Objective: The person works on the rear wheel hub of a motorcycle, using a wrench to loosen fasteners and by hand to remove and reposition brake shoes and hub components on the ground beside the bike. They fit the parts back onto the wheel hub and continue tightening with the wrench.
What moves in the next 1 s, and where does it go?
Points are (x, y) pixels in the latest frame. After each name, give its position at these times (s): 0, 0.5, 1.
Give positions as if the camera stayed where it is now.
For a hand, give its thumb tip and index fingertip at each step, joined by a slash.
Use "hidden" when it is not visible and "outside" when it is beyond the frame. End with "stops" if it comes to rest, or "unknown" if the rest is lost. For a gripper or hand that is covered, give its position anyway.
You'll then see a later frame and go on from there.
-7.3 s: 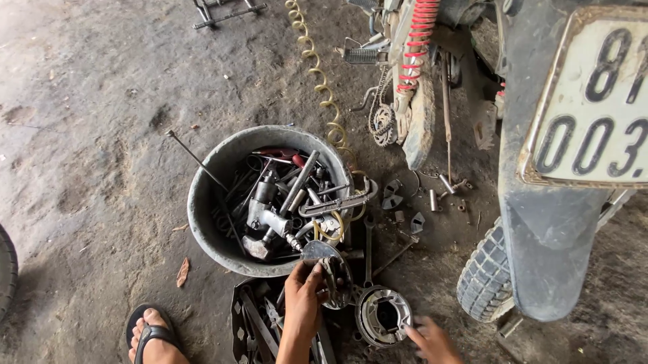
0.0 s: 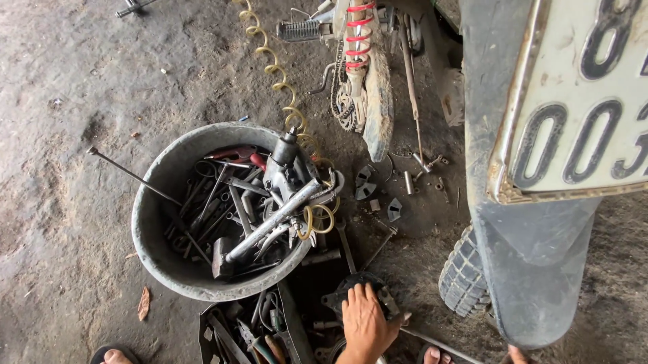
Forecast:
left hand: (407, 316)/(375, 287) (399, 308)/(371, 286) (379, 315)/(372, 284)

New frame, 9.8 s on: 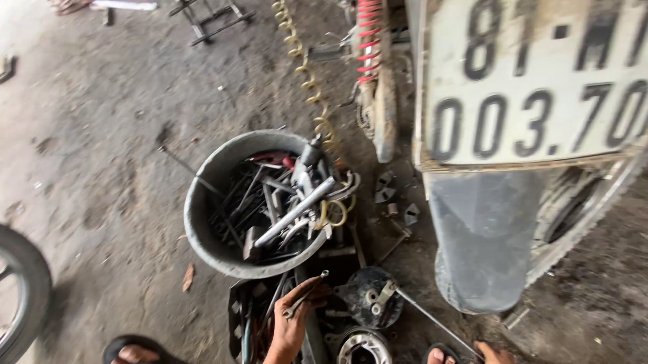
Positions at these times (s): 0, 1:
small combination wrench: (306, 293) (389, 289)
left hand: (311, 296)/(316, 277) (382, 303)/(383, 282)
right hand: outside/(469, 349) (486, 347)/(486, 356)

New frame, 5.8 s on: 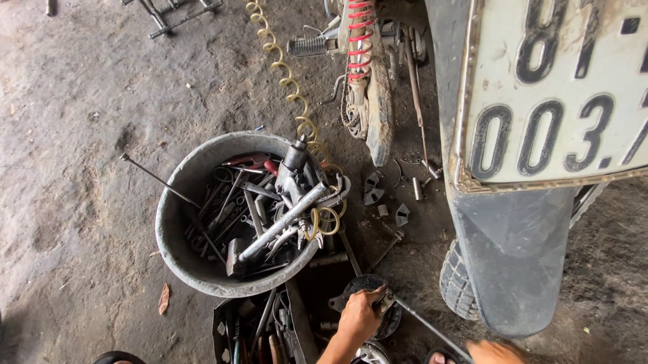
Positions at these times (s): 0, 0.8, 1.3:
long T-handle socket wrench: (433, 330) (451, 328) hidden
small combination wrench: (379, 296) (375, 286) (373, 280)
left hand: (383, 310)/(385, 287) (374, 300)/(374, 289) (381, 286)/(377, 287)
right hand: (462, 358)/(457, 350) (450, 346)/(452, 337) (408, 300)/(416, 295)

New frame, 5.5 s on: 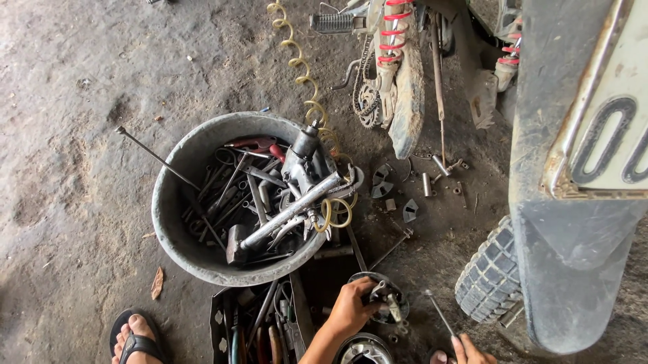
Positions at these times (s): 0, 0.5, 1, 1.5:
black brake backing plate: (379, 301) (378, 290) (380, 286) (375, 292)
small combination wrench: (377, 289) (384, 264) (384, 268) (331, 270)
short metal brake arm: (394, 307) (398, 280) (397, 278) (403, 289)
left hand: (389, 309)/(386, 291) (392, 279)/(385, 268) (382, 278)/(377, 272) (334, 286)/(324, 269)

